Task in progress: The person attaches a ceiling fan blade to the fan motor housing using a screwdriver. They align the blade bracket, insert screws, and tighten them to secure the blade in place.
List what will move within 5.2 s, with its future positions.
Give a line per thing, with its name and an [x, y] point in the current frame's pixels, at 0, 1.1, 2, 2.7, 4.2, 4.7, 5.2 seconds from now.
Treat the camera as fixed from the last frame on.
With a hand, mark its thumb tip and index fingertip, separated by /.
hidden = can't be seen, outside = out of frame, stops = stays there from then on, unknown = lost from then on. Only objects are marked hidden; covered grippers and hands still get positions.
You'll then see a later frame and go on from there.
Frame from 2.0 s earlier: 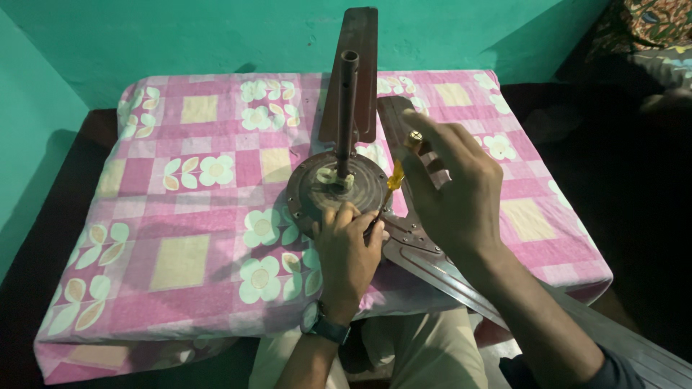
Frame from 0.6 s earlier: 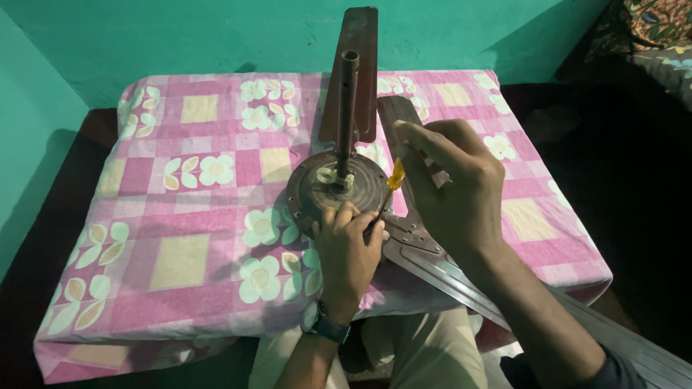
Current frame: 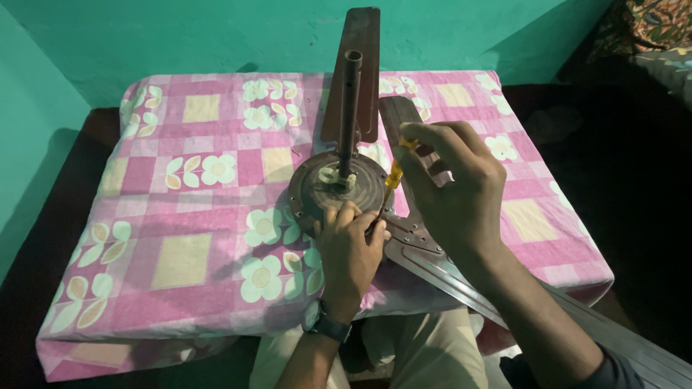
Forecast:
yellow-handled screwdriver: [393, 179] [416, 176] [413, 177] stops
left hand: [387, 224]/[377, 217] [377, 283]/[369, 263] [387, 215]/[385, 206] [393, 208]/[387, 211] stops
right hand: [403, 150]/[406, 128] [438, 152]/[444, 133] [433, 156]/[437, 137] [424, 154]/[425, 136] [405, 151]/[418, 134] [417, 151]/[428, 131] [416, 151]/[416, 136]

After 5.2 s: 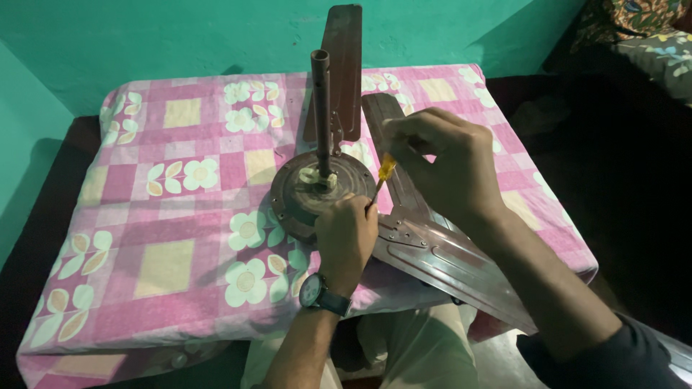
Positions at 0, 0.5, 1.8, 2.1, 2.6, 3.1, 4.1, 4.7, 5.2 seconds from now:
left hand: [377, 205]/[370, 207] [375, 207]/[370, 204] [380, 207]/[370, 198] [385, 240]/[367, 237] [391, 240]/[403, 242] stops
right hand: [391, 145]/[390, 130] [387, 149]/[392, 125] [387, 151]/[384, 129] [378, 150]/[387, 132] [382, 147]/[374, 123] [385, 145]/[384, 114] [385, 144]/[386, 116] [393, 145]/[398, 121] [391, 139]/[393, 125]

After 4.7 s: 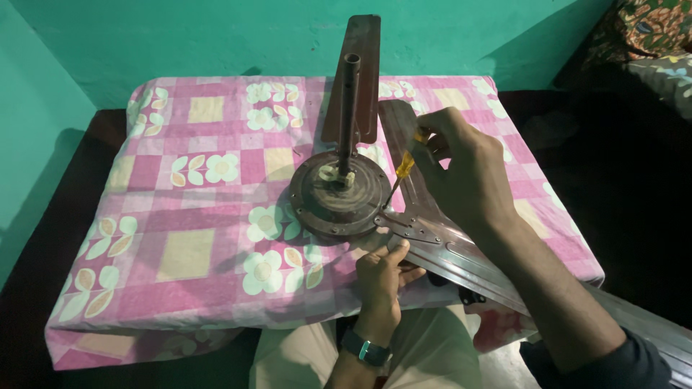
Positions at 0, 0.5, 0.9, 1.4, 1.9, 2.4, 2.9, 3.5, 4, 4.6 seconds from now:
right hand: [416, 149]/[424, 125] [416, 142]/[419, 129] [418, 144]/[423, 128] [416, 144]/[419, 127] [404, 149]/[414, 127] [419, 139]/[416, 124] [412, 142]/[424, 125] [424, 137]/[423, 120] [424, 138]/[426, 127] [414, 138]/[420, 126]

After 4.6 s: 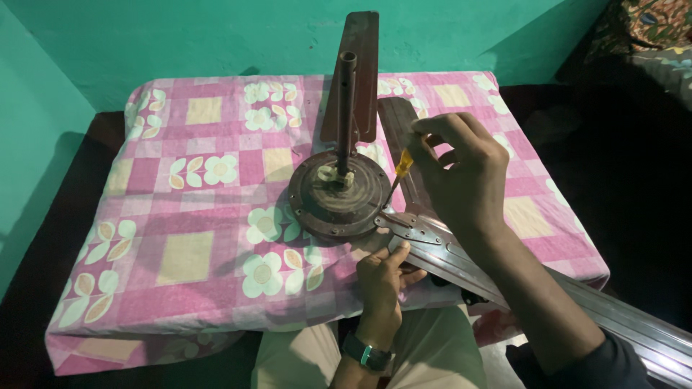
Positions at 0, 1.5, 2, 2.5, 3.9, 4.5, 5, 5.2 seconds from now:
right hand: [411, 138]/[417, 126] [406, 141]/[414, 126] [424, 142]/[426, 118] [415, 135]/[418, 127] [412, 136]/[415, 126] [410, 140]/[413, 124] [426, 138]/[421, 117] [413, 138]/[416, 121]

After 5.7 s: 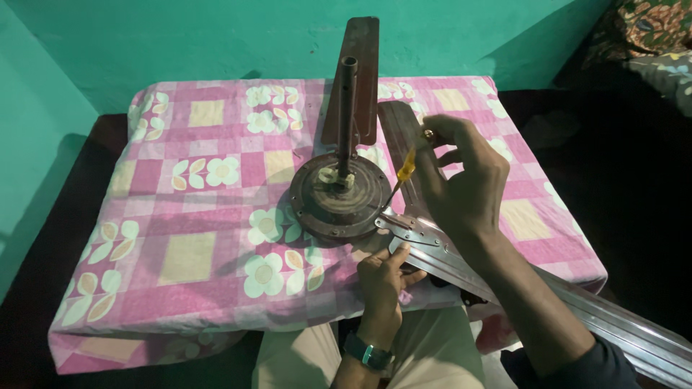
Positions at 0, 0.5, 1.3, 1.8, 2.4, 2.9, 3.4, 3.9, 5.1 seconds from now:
left hand: [404, 243]/[414, 246] [405, 244]/[415, 248] [406, 243]/[416, 247] [405, 243]/[415, 248] [406, 243]/[415, 248] [405, 244]/[415, 246] [406, 243]/[415, 246] [404, 244]/[414, 246] [395, 249]/[385, 241]
right hand: [423, 143]/[427, 121] [415, 142]/[414, 127] [417, 142]/[418, 121] [416, 141]/[413, 130] [419, 139]/[420, 128] [416, 141]/[419, 132] [414, 140]/[430, 140] [416, 139]/[420, 130] [421, 144]/[418, 126]

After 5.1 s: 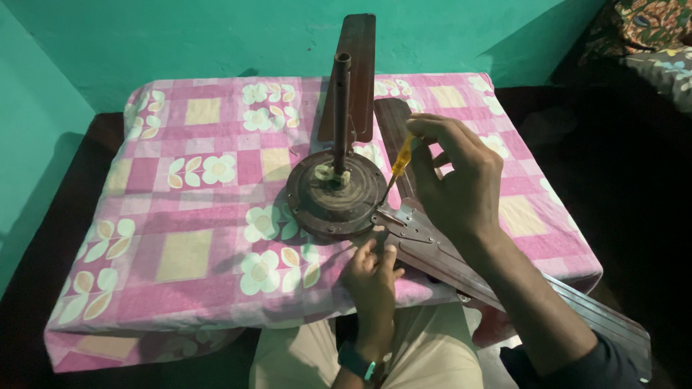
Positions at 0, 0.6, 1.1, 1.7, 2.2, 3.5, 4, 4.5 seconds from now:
yellow-handled screwdriver: [399, 165] [401, 167] [403, 169] [474, 175] hidden hidden hidden [433, 212]
left hand: [391, 247]/[381, 239] [383, 218]/[372, 200] [386, 204]/[382, 203] [384, 204]/[383, 203] [386, 204]/[383, 203] [389, 202]/[375, 205] [388, 210]/[367, 188] [396, 247]/[382, 252]
right hand: [414, 142]/[411, 124] [419, 145]/[416, 130] [418, 146]/[415, 121] [525, 146]/[513, 124] [412, 291]/[435, 206] [419, 290]/[424, 212] [432, 231]/[447, 196] [452, 169]/[447, 165]

